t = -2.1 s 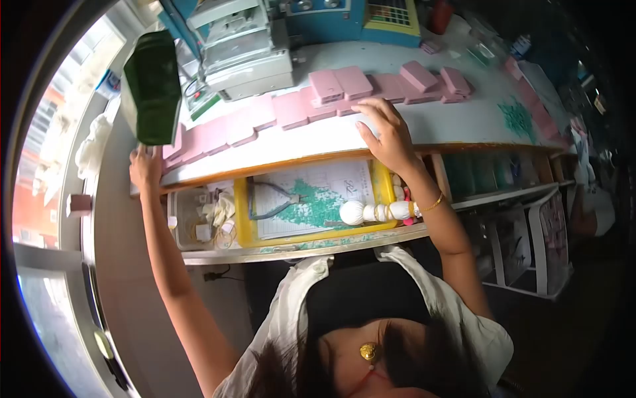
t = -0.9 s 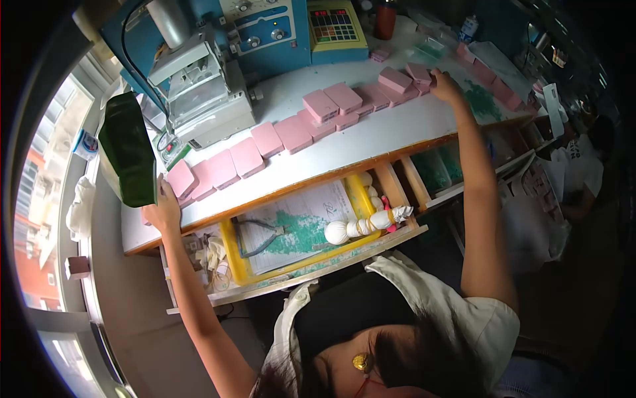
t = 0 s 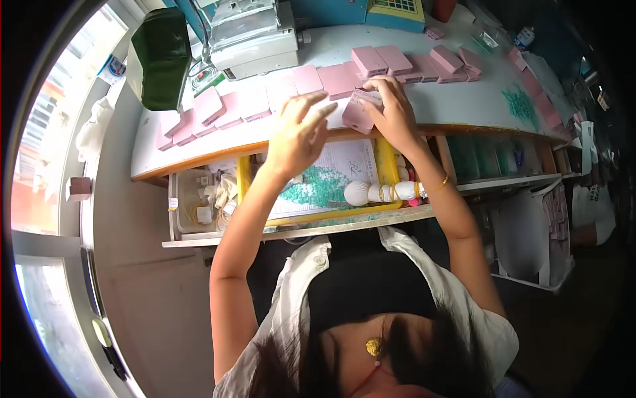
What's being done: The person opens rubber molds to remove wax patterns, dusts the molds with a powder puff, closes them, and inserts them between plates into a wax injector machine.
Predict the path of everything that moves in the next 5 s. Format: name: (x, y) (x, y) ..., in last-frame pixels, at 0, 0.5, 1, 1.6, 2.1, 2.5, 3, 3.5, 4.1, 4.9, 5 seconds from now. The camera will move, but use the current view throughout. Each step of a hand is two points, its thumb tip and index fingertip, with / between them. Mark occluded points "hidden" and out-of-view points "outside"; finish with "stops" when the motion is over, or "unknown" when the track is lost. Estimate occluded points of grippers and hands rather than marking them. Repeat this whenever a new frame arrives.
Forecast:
pink rubber mold bottom half: (359, 116) (358, 120) (361, 112) (311, 143) (292, 163) (294, 165) (290, 167) (282, 153) (281, 151) (283, 158) (282, 159)
pink rubber mold top half: (363, 106) (357, 105) (404, 105) (419, 105) stops
green wax ring pattern: hidden hidden (361, 112) (313, 143) (292, 162) (292, 166) (288, 173) (307, 155) (308, 151) (298, 165) (299, 164)
left hand: (323, 122)/(336, 103) (338, 143)/(360, 123) (346, 146)/(354, 140) (327, 163)/(332, 161) (267, 133)/(313, 131) (282, 130)/(310, 144) (279, 130)/(303, 155) (303, 154)/(300, 150) (298, 158)/(299, 155) (281, 141)/(290, 148) (277, 139)/(290, 148)
right hand: (361, 105)/(371, 89) (360, 113)/(367, 107) (388, 104)/(401, 74) (335, 168)/(337, 149) (326, 165)/(316, 154) (311, 168)/(313, 166) (298, 169)/(299, 174) (323, 158)/(316, 153) (331, 163)/(320, 155) (319, 172)/(313, 165) (317, 172)/(312, 164)

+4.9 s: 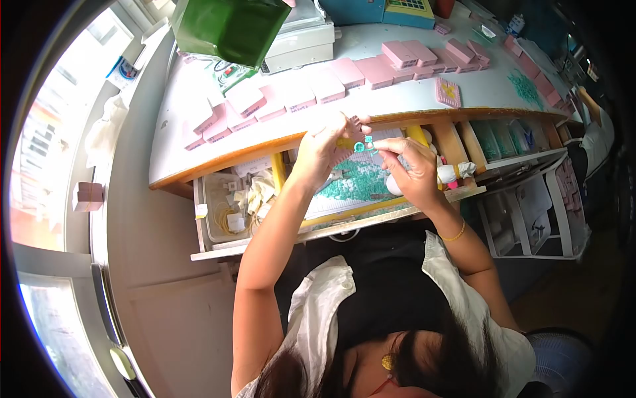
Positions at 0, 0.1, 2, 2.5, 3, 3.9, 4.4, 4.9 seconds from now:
pink rubber mold bottom half: (345, 140) (346, 140) (363, 149) (370, 108) (393, 104) (393, 104) (407, 107) (371, 82)
pink rubber mold top half: (448, 93) (448, 93) (448, 93) (448, 93) (450, 92) (464, 90) (464, 90) (413, 109)
white cloth powder puff: (422, 179) (422, 179) (419, 142) (440, 128) (473, 82) (439, 85) (432, 178) (429, 169)
left hand: (344, 122)/(352, 130) (342, 119)/(353, 129) (345, 123)/(376, 125) (367, 83)/(377, 83) (458, 106)/(438, 68) (406, 125)/(368, 71) (422, 115)/(406, 80) (364, 70)/(361, 73)
right hand: (382, 153)/(379, 144) (380, 153)/(378, 143) (440, 173)/(434, 157) (447, 146)/(440, 130) (479, 93)/(479, 63) (457, 105)/(460, 76) (444, 184)/(435, 165) (417, 118)/(417, 101)

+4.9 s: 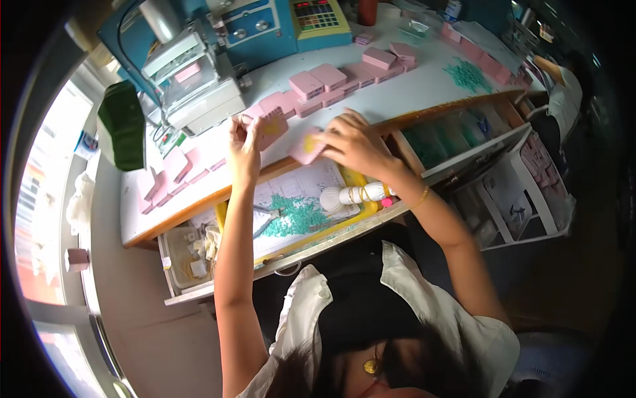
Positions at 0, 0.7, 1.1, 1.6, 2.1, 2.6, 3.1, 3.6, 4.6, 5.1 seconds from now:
pink rubber mold bottom half: (270, 128) (292, 134) (301, 144) (308, 134) (314, 139) (316, 134) (301, 152) (290, 179) (183, 95) (187, 76)
pink rubber mold top half: (308, 146) (305, 129) (301, 135) (304, 127) (308, 133) (309, 128) (292, 146) (280, 172) (180, 88) (185, 72)
clear acrylic plate: (192, 83) (192, 83) (190, 84) (226, 157) (267, 194) (298, 203) (300, 197) (282, 186) (190, 114) (190, 85)
closed pink rubber mold: (187, 73) (187, 73) (186, 74) (220, 139) (233, 133) stops
left hand: (259, 119)/(257, 123) (297, 138)/(292, 121) (177, 99)/(187, 100) (198, 176)/(215, 182) (259, 224)/(278, 223) (287, 240)/(302, 238) (289, 230)/(306, 229) (283, 226)/(292, 206) (164, 143)/(181, 138) (179, 99)/(187, 102)
right hand: (327, 149)/(320, 132) (306, 138)/(306, 111) (316, 156)/(318, 133) (315, 142)/(317, 121) (323, 150)/(319, 130) (322, 145)/(322, 122) (311, 165)/(310, 137) (300, 188)/(300, 172) (309, 122)/(315, 122) (309, 122)/(315, 122)

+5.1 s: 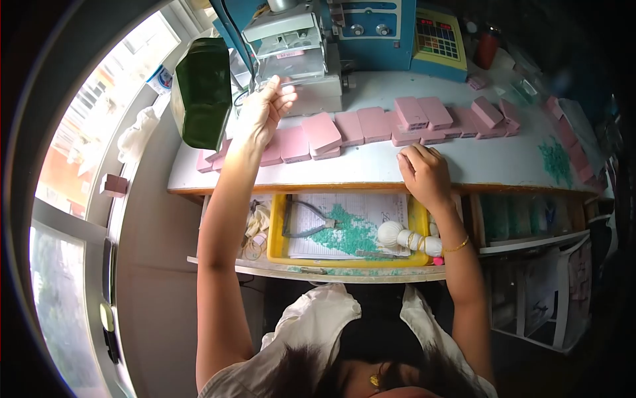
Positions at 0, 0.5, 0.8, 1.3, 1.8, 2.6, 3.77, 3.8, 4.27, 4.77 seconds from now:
closed pink rubber mold: (322, 132) (322, 132) (322, 132) (322, 132) (322, 132) (315, 135) (195, 151) (194, 152) (190, 159) (193, 158)
left hand: (275, 77)/(283, 82) (275, 75)/(289, 82) (278, 71)/(293, 81) (304, 93)/(297, 70) (331, 86)/(319, 51) (322, 153)/(311, 110) (198, 151)/(193, 141) (196, 151)/(192, 142) (187, 153)/(183, 145) outside

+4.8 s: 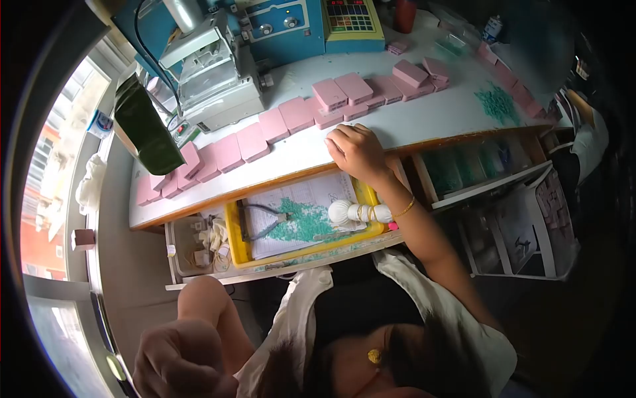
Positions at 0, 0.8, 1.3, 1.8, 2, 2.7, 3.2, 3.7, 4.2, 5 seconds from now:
pink rubber mold bottom half: (435, 71) (435, 71) (435, 71) (435, 71) (435, 71) (435, 71) (436, 70) (445, 67) (323, 154) (320, 161)
pink rubber mold top half: (436, 67) (436, 67) (436, 67) (436, 67) (436, 67) (436, 67) (437, 65) (447, 62) (329, 138) (321, 141)
green desk lamp: (147, 126) (147, 126) (147, 126) (147, 126) (147, 126) (120, 115) (129, 135) (134, 150) stops

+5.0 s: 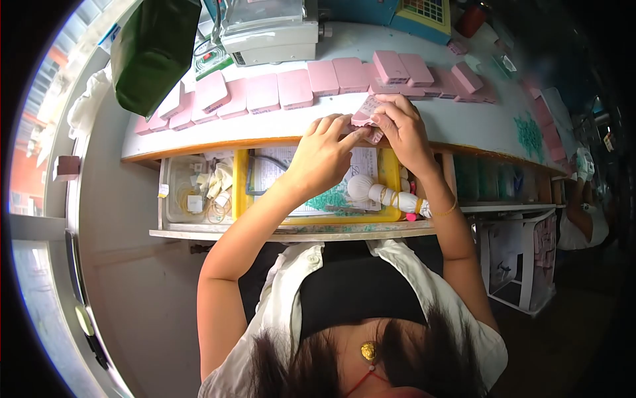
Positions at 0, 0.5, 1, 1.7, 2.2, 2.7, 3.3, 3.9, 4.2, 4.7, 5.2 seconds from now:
pink rubber mold bottom half: (370, 131) (386, 121) (324, 157) (292, 166) (291, 165) (275, 174) (302, 159) (333, 143) (342, 165) (323, 172) (354, 131)
pink rubber mold top half: (369, 110) (424, 117) stops
green wax ring pattern: hidden hidden (329, 152) (293, 165) (294, 173) (304, 167) (473, 120) hidden hidden hidden hidden
white cloth powder puff: (385, 196) (385, 196) (385, 196) (385, 196) (385, 196) (385, 196) (385, 196) (385, 196) (374, 194) (358, 181) (393, 183)
left hand: (346, 150)/(365, 128) (390, 135)/(388, 96) (316, 126)/(353, 116) (269, 126)/(308, 136) (269, 129)/(302, 139) (300, 182)/(314, 149) (312, 147)/(318, 118) (313, 140)/(340, 113) (325, 147)/(348, 138) (316, 139)/(341, 156) (356, 105)/(366, 97)
right hand: (378, 113)/(381, 111) (411, 115)/(425, 90) (364, 150)/(368, 142) (315, 168)/(318, 165) (302, 174)/(307, 175) (329, 163)/(323, 162) (483, 132)/(484, 129) (419, 178)/(423, 174) (381, 205)/(378, 182) (376, 199)/(366, 174) (397, 204)/(409, 165)

